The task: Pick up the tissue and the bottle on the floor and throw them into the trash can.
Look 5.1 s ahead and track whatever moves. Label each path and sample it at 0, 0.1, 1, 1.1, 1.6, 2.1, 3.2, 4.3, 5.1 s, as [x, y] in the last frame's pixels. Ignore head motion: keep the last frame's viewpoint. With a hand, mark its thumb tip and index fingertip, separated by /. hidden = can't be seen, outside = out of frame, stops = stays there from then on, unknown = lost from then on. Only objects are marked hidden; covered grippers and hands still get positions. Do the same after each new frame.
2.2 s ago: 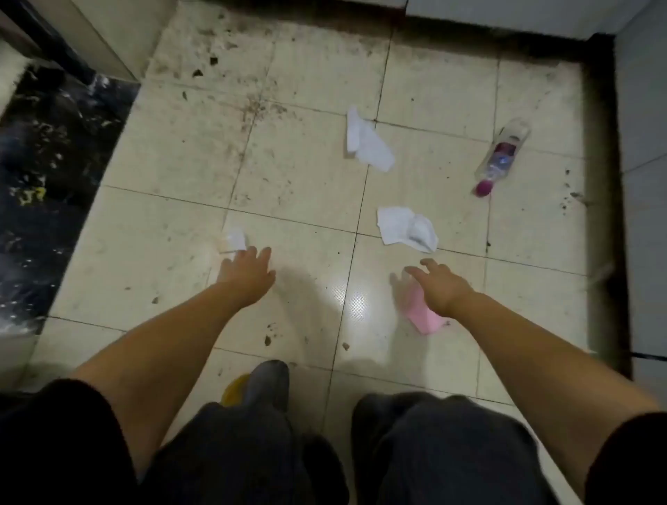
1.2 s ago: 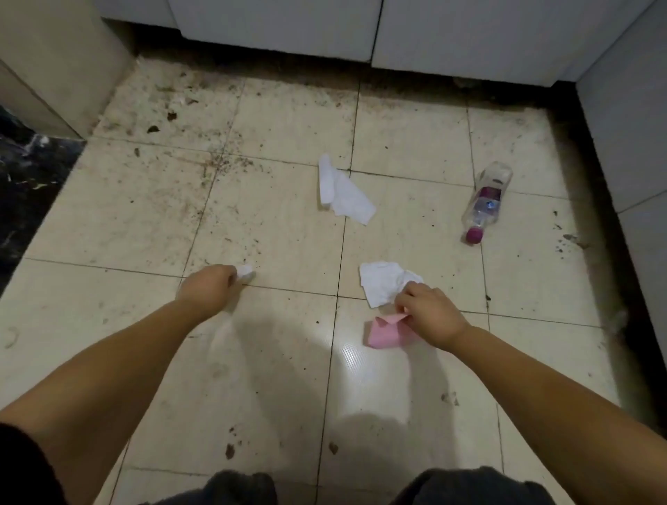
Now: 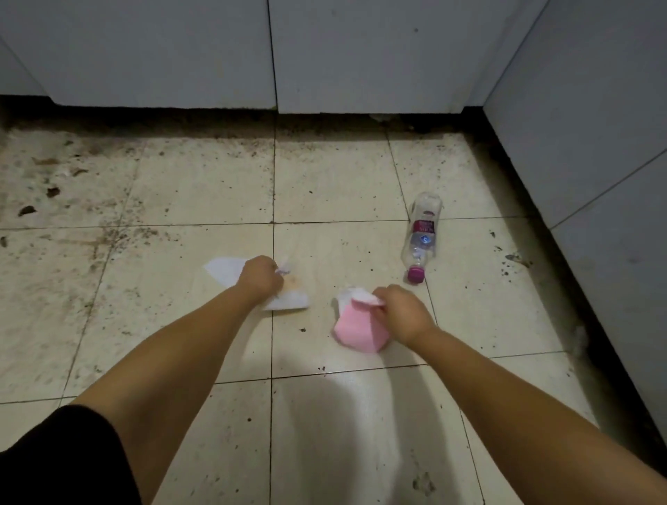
small stained tissue: [286, 276] [305, 267] [301, 267] [286, 261] hidden hidden hidden hidden hidden
pink tissue: [361, 328] [375, 297] [383, 275] [379, 271] hidden hidden hidden hidden hidden
crumpled white tissue: [354, 298] [375, 269] [378, 252] [373, 247] hidden hidden hidden hidden hidden
long white tissue: [273, 296] [296, 285] [303, 293] [291, 290] hidden hidden hidden hidden hidden
clear bottle with magenta cap: [422, 235] [422, 235] [407, 220] [401, 222] outside hidden hidden hidden hidden
left hand: [274, 279]/[278, 282] [292, 261]/[299, 265] [283, 265]/[288, 275] [268, 260]/[273, 269] unknown
right hand: [377, 304]/[374, 306] [394, 279]/[390, 276] [406, 265]/[400, 257] [402, 259]/[396, 251] unknown

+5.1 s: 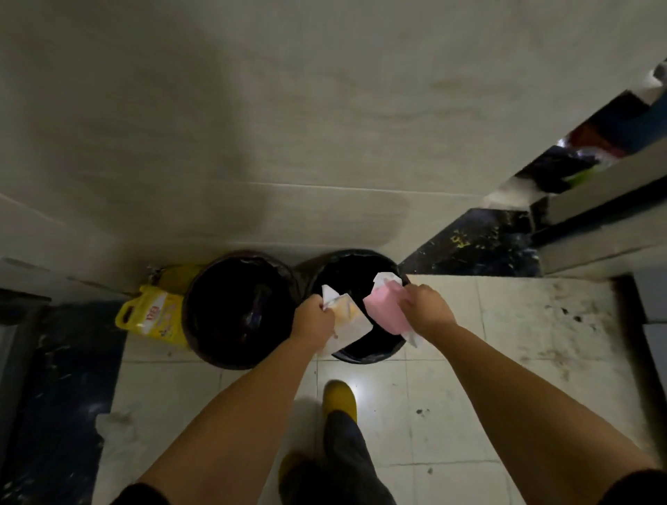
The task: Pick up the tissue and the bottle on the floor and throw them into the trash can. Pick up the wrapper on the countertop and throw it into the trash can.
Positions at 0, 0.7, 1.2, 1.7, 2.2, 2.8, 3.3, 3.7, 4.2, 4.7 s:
small stained tissue: [338, 307] [351, 306] hidden hidden hidden hidden hidden hidden hidden hidden
pink tissue: [387, 308] [365, 321] stops
crumpled white tissue: [387, 279] [367, 303] hidden hidden hidden hidden hidden hidden hidden hidden
long white tissue: [348, 327] [345, 299] [341, 311] stops
left hand: [324, 311]/[322, 315] [342, 304]/[333, 300] [361, 279]/[350, 257] [405, 270]/[376, 236] [619, 430]/[591, 355] unknown
right hand: [406, 294]/[405, 297] [368, 314]/[376, 302] [392, 283]/[400, 269] [441, 275]/[453, 263] outside unknown

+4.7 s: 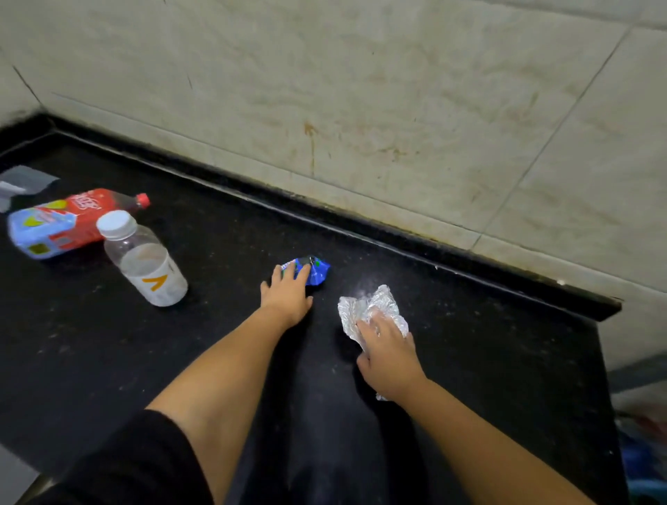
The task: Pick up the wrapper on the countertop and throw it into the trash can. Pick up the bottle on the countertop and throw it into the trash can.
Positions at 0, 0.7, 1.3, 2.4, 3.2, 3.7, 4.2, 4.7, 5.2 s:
silver foil wrapper: [372, 314] [339, 346] [72, 479] hidden hidden outside outside outside hidden
blue wrapper: [310, 270] [264, 347] outside hidden hidden hidden hidden hidden hidden
left hand: [309, 296]/[304, 264] [240, 359]/[263, 342] outside unknown
right hand: [364, 353]/[359, 325] [359, 361]/[344, 356] [101, 459]/[107, 456] unknown

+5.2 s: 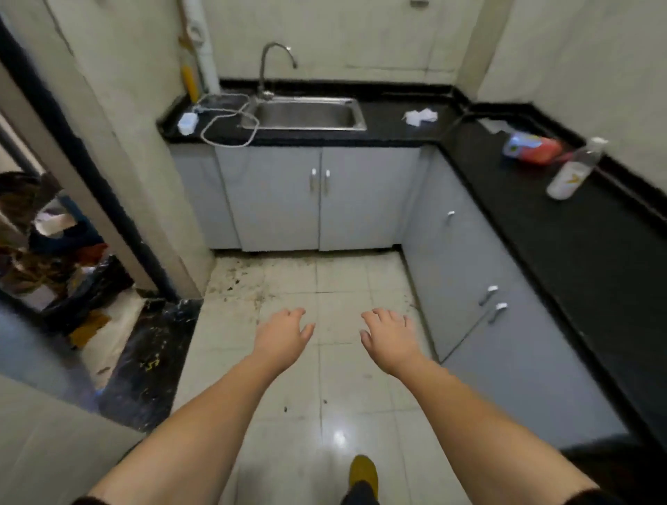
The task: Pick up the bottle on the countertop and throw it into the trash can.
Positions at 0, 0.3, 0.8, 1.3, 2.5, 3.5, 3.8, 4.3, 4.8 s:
red and blue bottle: [533, 149] [533, 149] [533, 149] [533, 149] [518, 155] [434, 139] [355, 163] [254, 243] [306, 430]
white-label bottle with white cap: [574, 171] [574, 171] [574, 171] [574, 171] [574, 172] [498, 132] [421, 146] [305, 200] [296, 330]
left hand: [311, 321]/[302, 309] [451, 283]/[437, 272] [532, 221]/[519, 215] [530, 153]/[525, 151] [560, 159]/[565, 162] [468, 104]/[466, 101] [378, 122]/[374, 119] [246, 198]/[232, 195] [261, 419]/[240, 438]
right hand: [363, 328]/[364, 316] [508, 303]/[509, 294] [585, 231]/[583, 225] [578, 160]/[585, 152] [597, 142]/[596, 146] [499, 103]/[500, 107] [413, 116]/[415, 119] [278, 172]/[279, 173] [244, 320]/[239, 315]

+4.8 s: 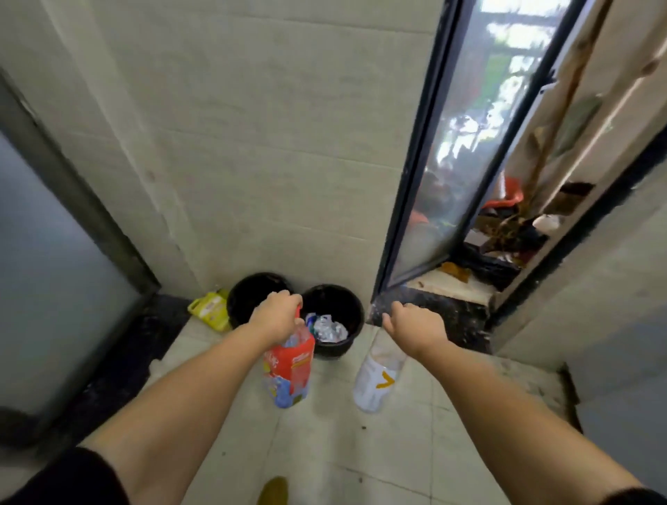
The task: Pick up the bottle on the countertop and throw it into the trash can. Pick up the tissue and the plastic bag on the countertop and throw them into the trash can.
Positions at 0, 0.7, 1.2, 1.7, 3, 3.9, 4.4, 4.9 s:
red and blue bottle: [290, 364] [201, 293] [234, 269] [254, 299] [250, 312] stops
white-label bottle with white cap: [378, 373] [262, 282] [266, 273] [275, 308] [270, 320] stops
left hand: [303, 320]/[297, 307] [186, 280]/[182, 277] [227, 265]/[220, 262] [246, 301]/[246, 295] [239, 225]/[240, 223] [366, 462]/[393, 451] outside unknown
right hand: [384, 312]/[396, 314] [263, 270]/[273, 263] [266, 264]/[271, 260] [269, 311]/[276, 302] [254, 225]/[268, 230] outside outside unknown

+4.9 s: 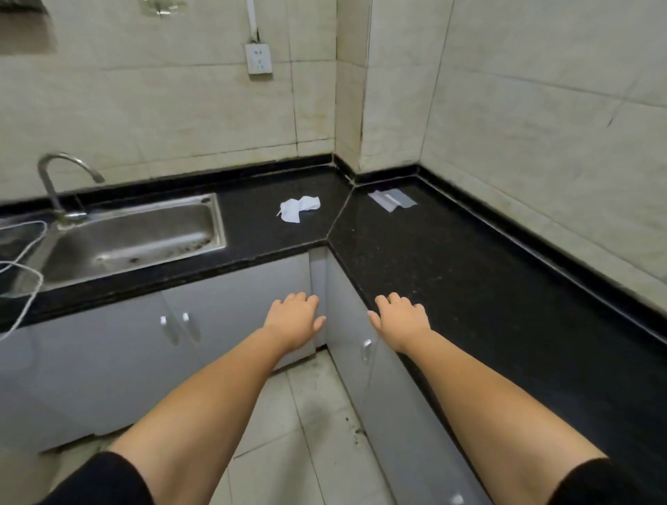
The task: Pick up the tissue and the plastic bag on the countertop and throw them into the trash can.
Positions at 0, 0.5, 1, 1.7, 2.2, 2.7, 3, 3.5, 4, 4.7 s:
twisted white tissue: [298, 207] [298, 207] [298, 207] [315, 202] [312, 194] [197, 259] [71, 441] hidden hidden outside
clear plastic bag: [392, 199] [392, 199] [392, 199] [394, 195] [357, 183] [241, 239] [137, 359] outside hidden outside
left hand: [323, 315]/[312, 305] [327, 225]/[319, 223] [312, 208]/[308, 198] [311, 199]/[318, 199] [305, 190]/[312, 192] [189, 256]/[192, 257] [49, 445]/[54, 446] unknown
right hand: [370, 311]/[380, 306] [367, 222]/[375, 221] [365, 201]/[373, 196] [391, 200]/[392, 200] [365, 190]/[361, 190] [250, 234]/[247, 238] [146, 343]/[143, 351] outside outside outside

